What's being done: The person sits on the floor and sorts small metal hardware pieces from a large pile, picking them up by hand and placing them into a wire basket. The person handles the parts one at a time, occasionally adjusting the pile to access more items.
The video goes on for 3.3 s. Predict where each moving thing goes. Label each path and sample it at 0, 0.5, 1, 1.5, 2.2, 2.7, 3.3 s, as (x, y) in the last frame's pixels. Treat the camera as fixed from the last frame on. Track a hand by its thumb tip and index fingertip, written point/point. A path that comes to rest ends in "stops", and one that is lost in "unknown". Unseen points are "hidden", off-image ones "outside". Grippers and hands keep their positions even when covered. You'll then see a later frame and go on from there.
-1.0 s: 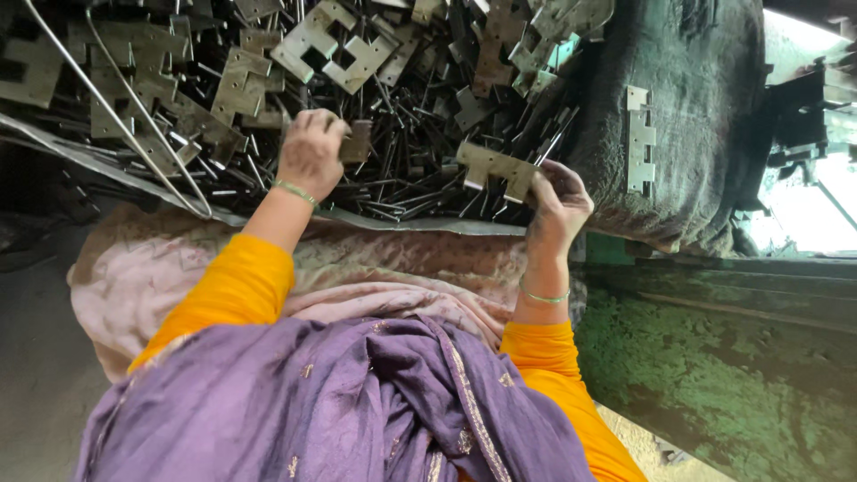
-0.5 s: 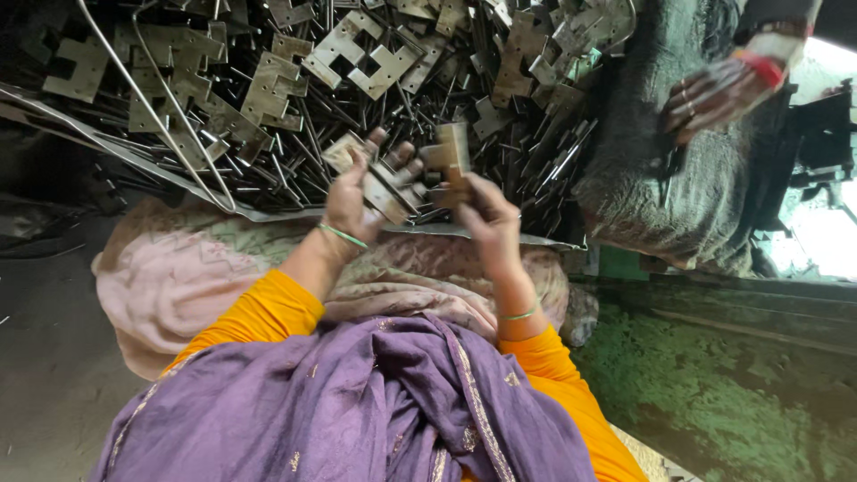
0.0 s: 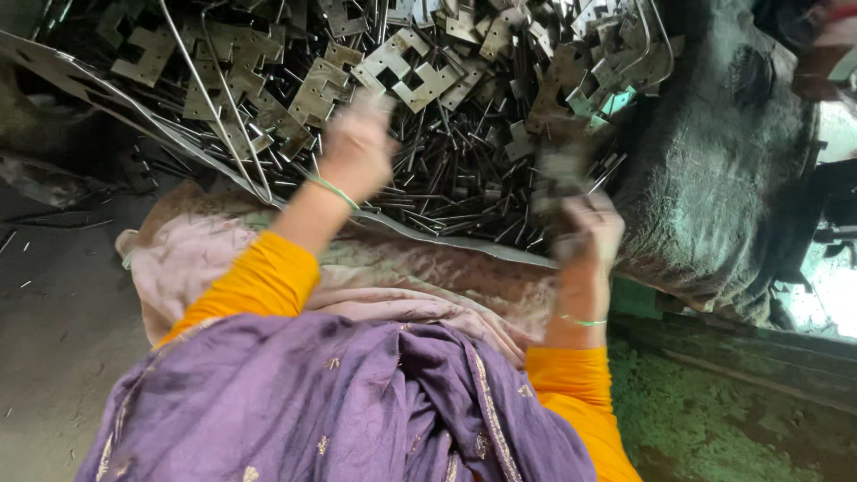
notched steel hinge leaf: (562, 181) (704, 180) (696, 180) stops
small bunch of steel hinge leaves: hidden hidden (360, 87) (405, 164) (408, 174) (380, 172) (436, 186)
notched steel hinge leaf: hidden hidden hidden hidden (511, 185) (520, 174) (452, 192)
left hand: (391, 147)/(385, 111) (346, 122)/(307, 93) (358, 114)/(350, 99) (402, 180)/(407, 175) (408, 179)/(405, 170) (386, 160)/(390, 143) (423, 206)/(430, 182)
right hand: (572, 199)/(574, 183) (659, 194)/(665, 174) (498, 202)/(500, 186) (506, 200)/(499, 189) (527, 200)/(528, 176) (542, 192)/(540, 179) (460, 228)/(467, 189)

